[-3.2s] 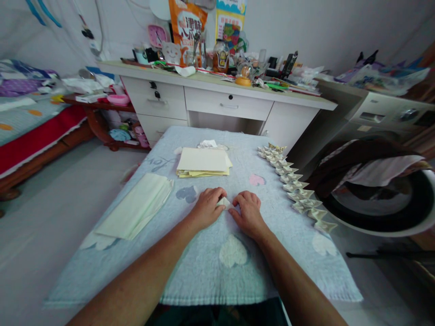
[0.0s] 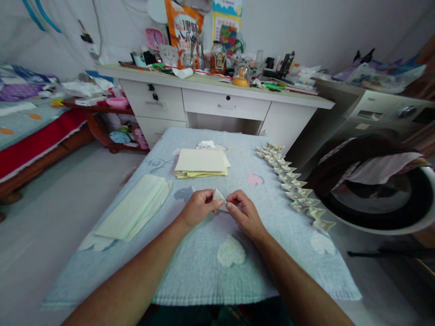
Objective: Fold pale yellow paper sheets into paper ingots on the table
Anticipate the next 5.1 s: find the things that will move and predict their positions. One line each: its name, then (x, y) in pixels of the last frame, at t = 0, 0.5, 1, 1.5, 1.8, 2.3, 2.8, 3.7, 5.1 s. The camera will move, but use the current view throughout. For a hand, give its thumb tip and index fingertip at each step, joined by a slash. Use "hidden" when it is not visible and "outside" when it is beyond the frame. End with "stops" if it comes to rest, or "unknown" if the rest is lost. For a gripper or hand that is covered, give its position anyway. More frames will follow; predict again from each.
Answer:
left hand: (223, 202)/(220, 205) (225, 201)/(222, 205) (216, 191)/(212, 197) (225, 201)/(224, 202) (224, 202)/(222, 193) (222, 202)/(219, 200) (230, 209)/(228, 201) (225, 205)/(223, 189) (222, 200)/(221, 196)

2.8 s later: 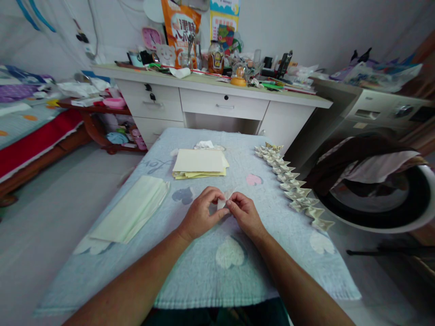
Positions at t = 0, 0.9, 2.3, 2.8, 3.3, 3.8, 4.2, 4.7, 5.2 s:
left hand: (228, 210)/(226, 201) (223, 206)/(221, 190) (221, 201)/(219, 197) (224, 202)/(219, 190) (227, 206)/(227, 203) (228, 209)/(226, 211) (228, 210)/(222, 215) (223, 200)/(221, 205) (219, 202)/(220, 201)

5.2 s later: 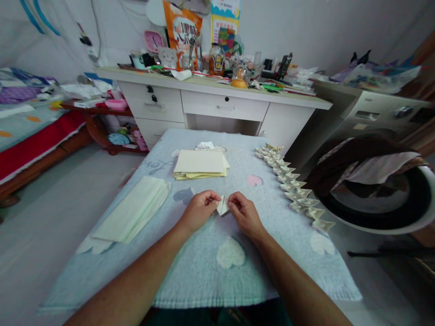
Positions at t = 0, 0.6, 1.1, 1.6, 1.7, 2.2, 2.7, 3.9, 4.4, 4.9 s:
left hand: (220, 202)/(221, 201) (216, 207)/(222, 206) (214, 215)/(222, 209) (216, 208)/(218, 211) (217, 210)/(219, 210) (217, 209)/(219, 212) (218, 208)/(216, 209) (217, 205)/(213, 209) (216, 205)/(212, 209) (213, 203)/(218, 201)
right hand: (230, 205)/(229, 205) (230, 215)/(225, 208) (225, 215)/(224, 210) (224, 212)/(222, 209) (225, 211)/(222, 210) (224, 210)/(221, 210) (225, 208)/(226, 209) (225, 205)/(229, 208) stops

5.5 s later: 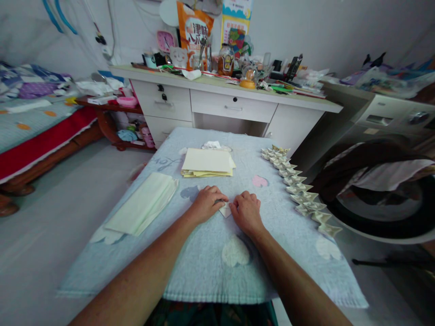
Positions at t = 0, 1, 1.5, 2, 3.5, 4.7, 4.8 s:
small folded pale yellow paper: (226, 209) (227, 209) (225, 208) (226, 208) (233, 204) stops

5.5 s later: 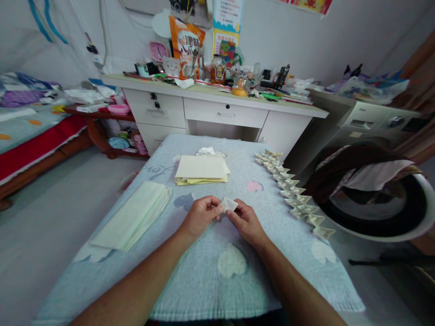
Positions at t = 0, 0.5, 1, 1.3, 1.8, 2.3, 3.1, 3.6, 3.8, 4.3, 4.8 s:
small folded pale yellow paper: (228, 206) (226, 209) (224, 214) (224, 215) (224, 215) (224, 213) (222, 211) stops
left hand: (224, 208)/(222, 208) (222, 211)/(223, 210) (219, 216)/(224, 215) (220, 218)/(223, 219) (221, 219)/(223, 220) (222, 215)/(222, 217) (218, 214)/(216, 216) (218, 212)/(216, 216) (218, 211)/(216, 216) (217, 212)/(214, 215) (213, 210)/(211, 214)
right hand: (226, 212)/(227, 215) (236, 214)/(231, 211) (233, 217)/(226, 214) (232, 220)/(226, 218) (229, 220)/(223, 217) (226, 216)/(222, 216) (225, 212)/(225, 215) (229, 210)/(230, 213) stops

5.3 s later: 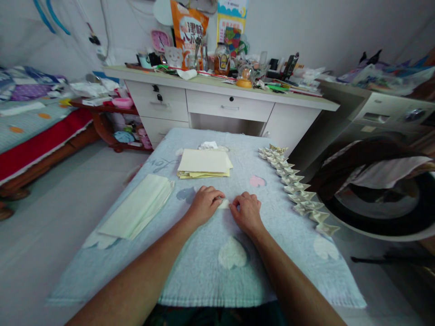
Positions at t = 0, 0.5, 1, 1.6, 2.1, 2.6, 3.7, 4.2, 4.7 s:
left hand: (221, 200)/(225, 200) (219, 207)/(219, 209) (217, 208)/(217, 210) (215, 206)/(215, 209) (222, 206)/(220, 205) (221, 206)/(229, 201) stops
right hand: (231, 205)/(233, 208) (228, 210)/(228, 205) (228, 205)/(228, 208) (228, 204)/(231, 207) (228, 203)/(232, 207) (233, 205)/(234, 206) (239, 200)/(237, 204) (226, 205)/(233, 204) (228, 205)/(232, 205)

